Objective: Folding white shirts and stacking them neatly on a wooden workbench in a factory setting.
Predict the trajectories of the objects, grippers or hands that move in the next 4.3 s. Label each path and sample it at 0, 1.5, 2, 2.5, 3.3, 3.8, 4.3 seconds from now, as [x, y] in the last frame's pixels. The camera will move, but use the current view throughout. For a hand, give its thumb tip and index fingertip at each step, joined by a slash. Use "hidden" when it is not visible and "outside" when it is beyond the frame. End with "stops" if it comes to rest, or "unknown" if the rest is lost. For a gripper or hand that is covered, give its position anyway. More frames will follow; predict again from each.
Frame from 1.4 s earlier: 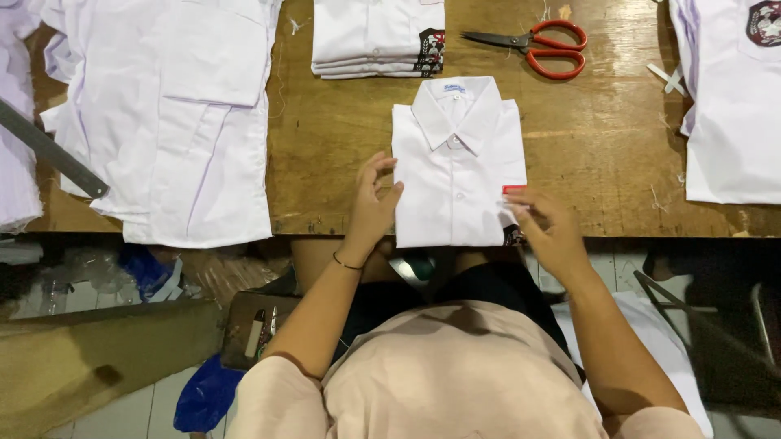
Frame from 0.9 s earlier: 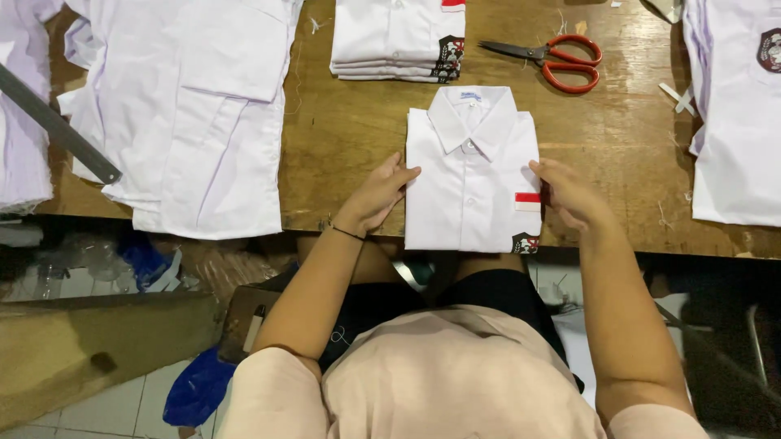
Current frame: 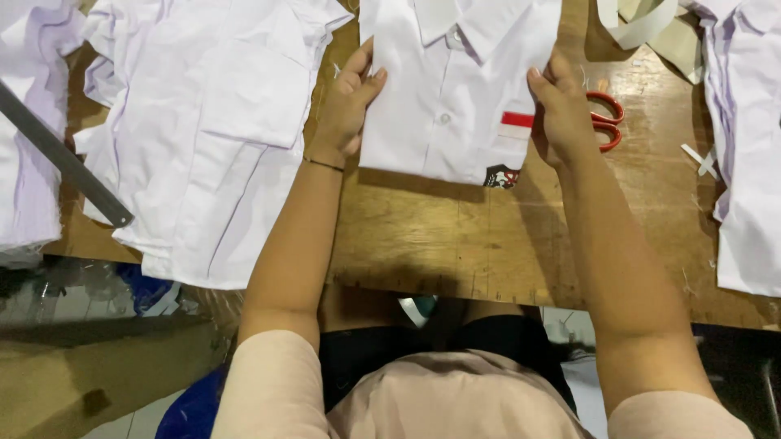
folded white shirt with badge: [454, 76] [426, 24] stops
left hand: [386, 73]/[381, 37] [372, 33]/outside outside outside [443, 89]/[435, 59] [439, 95]/[436, 72] [416, 67]/[417, 45]
right hand: [530, 73]/[523, 48] [483, 17]/outside outside [427, 9]/outside outside [376, 7]/outside [412, 8]/outside

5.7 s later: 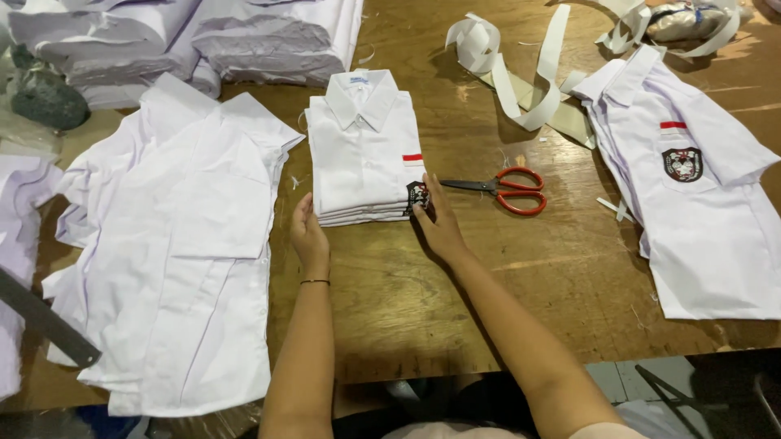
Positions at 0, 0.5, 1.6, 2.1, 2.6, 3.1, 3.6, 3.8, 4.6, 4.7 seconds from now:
loose white short-sleeved shirt: [201, 238] [201, 238] [201, 238] [201, 238] [200, 233] [193, 207] [192, 226] [168, 227] [491, 281] [512, 280]
left hand: [313, 216]/[309, 195] [327, 214]/[328, 198] [322, 241]/[318, 224] [195, 273]/[187, 259] [189, 266]/[170, 250] [240, 261]/[168, 257] [168, 211]/[180, 202] [167, 239]/[187, 181] [385, 219]/[383, 205] [387, 220]/[382, 204]
right hand: [415, 208]/[423, 174] [407, 218]/[415, 180] [409, 224]/[413, 192] [280, 264]/[273, 251] [229, 255]/[215, 236] [184, 233]/[174, 231] [302, 311]/[287, 286] [365, 328]/[357, 272] [676, 258]/[663, 247] [696, 260]/[677, 248]

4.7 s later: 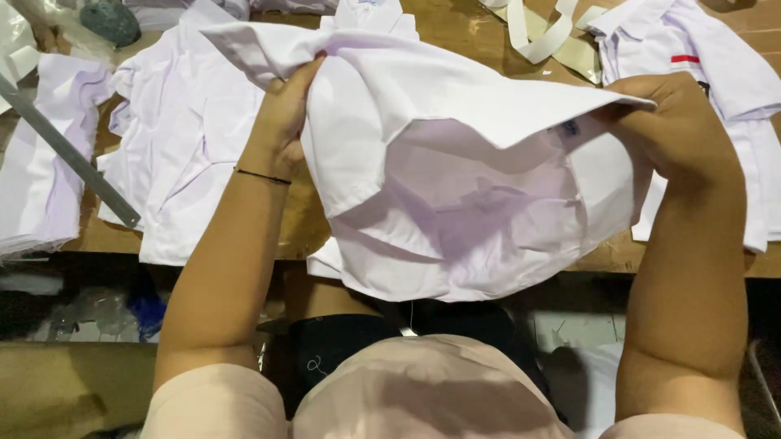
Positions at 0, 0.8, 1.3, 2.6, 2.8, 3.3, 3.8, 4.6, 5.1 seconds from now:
loose white short-sleeved shirt: [464, 165] [441, 217] [412, 207] [403, 211] [419, 201] [448, 223] [437, 235] [446, 234] [439, 229]
left hand: [327, 56]/[332, 53] [450, 161]/[424, 88] [372, 127]/[365, 122] [320, 94]/[321, 92] [260, 76]/[269, 69] [322, 154]/[308, 164] [339, 184]/[325, 184] [397, 196]/[398, 181] [376, 169]/[365, 174]
right hand: [599, 117]/[586, 108] [481, 126]/[462, 134] [470, 198]/[483, 179] [524, 256]/[517, 242] [584, 228]/[580, 214] [593, 170]/[602, 181] [554, 196]/[577, 207] [561, 185]/[573, 196] [583, 183]/[595, 181]

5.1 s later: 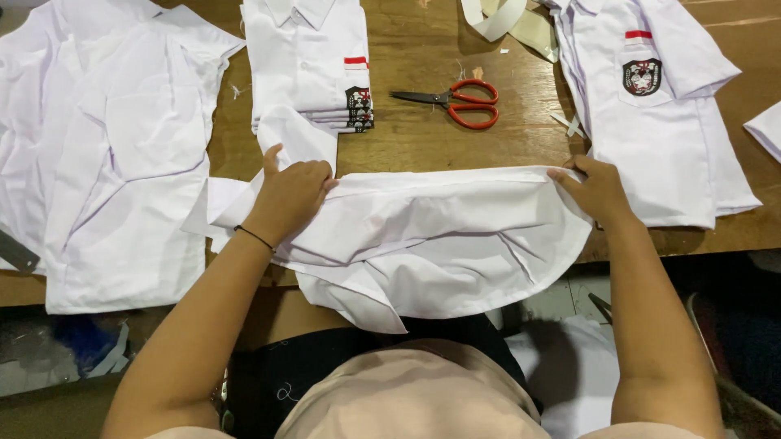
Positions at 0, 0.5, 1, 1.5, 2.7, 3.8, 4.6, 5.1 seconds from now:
loose white short-sleeved shirt: [409, 232] [410, 214] [411, 227] [394, 237] [389, 244] [390, 220] [384, 222] [373, 227]
left hand: [334, 179]/[321, 184] [299, 133]/[305, 131] [307, 215]/[307, 213] [296, 256]/[315, 244] [313, 201]/[307, 205] [278, 176]/[278, 162] [329, 253]/[337, 234] [330, 255]/[326, 251]
right hand: [554, 176]/[565, 172] [572, 131]/[576, 127] [580, 201]/[566, 193] [577, 221]/[568, 215] [573, 226]/[565, 220] [587, 208]/[576, 203] [462, 229]/[457, 223] [356, 248]/[348, 237]

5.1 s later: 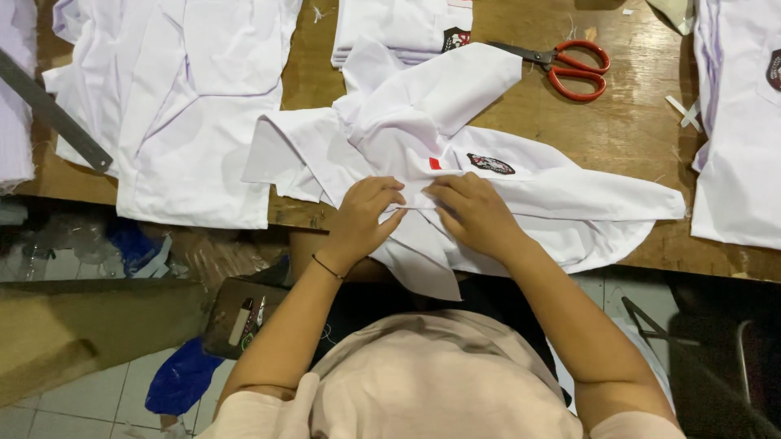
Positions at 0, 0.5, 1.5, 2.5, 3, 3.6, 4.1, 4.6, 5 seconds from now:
left hand: [404, 211]/[401, 205] [407, 206]/[401, 205] [397, 209]/[396, 207] [397, 194]/[396, 191] [393, 197]/[397, 195] [403, 239]/[400, 237] [409, 277]/[409, 279] [409, 311]/[418, 307] [398, 224]/[407, 216]
right hand: [437, 208]/[430, 195] [450, 205]/[454, 200] [485, 175]/[482, 173] [411, 211]/[417, 210] [442, 275]/[450, 271] [466, 297]/[461, 298] [403, 233]/[394, 219] [411, 230]/[406, 229] [426, 283]/[423, 283]

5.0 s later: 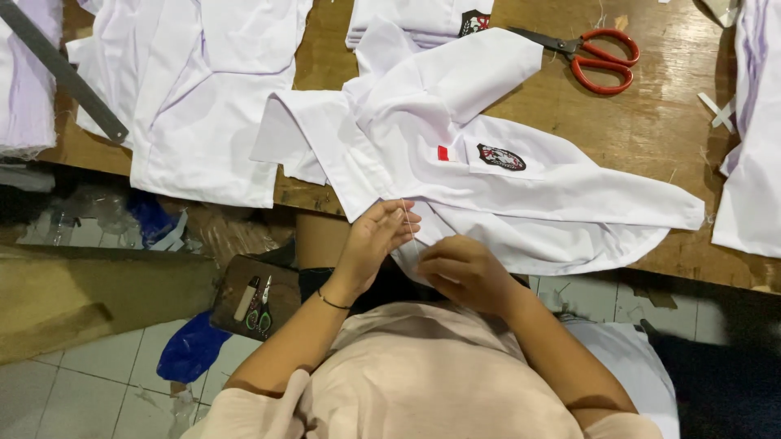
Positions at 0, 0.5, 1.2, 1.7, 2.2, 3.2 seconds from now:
loose white short-sleeved shirt: [467, 180] [467, 180] [469, 180] [460, 169] [488, 177] [506, 195]
left hand: [399, 212]/[410, 204] [435, 238]/[432, 239] [342, 157]/[294, 137] [408, 174]/[392, 143] [381, 199]/[354, 197] [358, 39]/[347, 77]
right hand: [422, 273]/[420, 272] [470, 273]/[467, 270] [466, 231]/[471, 236] [412, 222]/[440, 159] [635, 160]/[633, 151] [729, 193]/[691, 207]

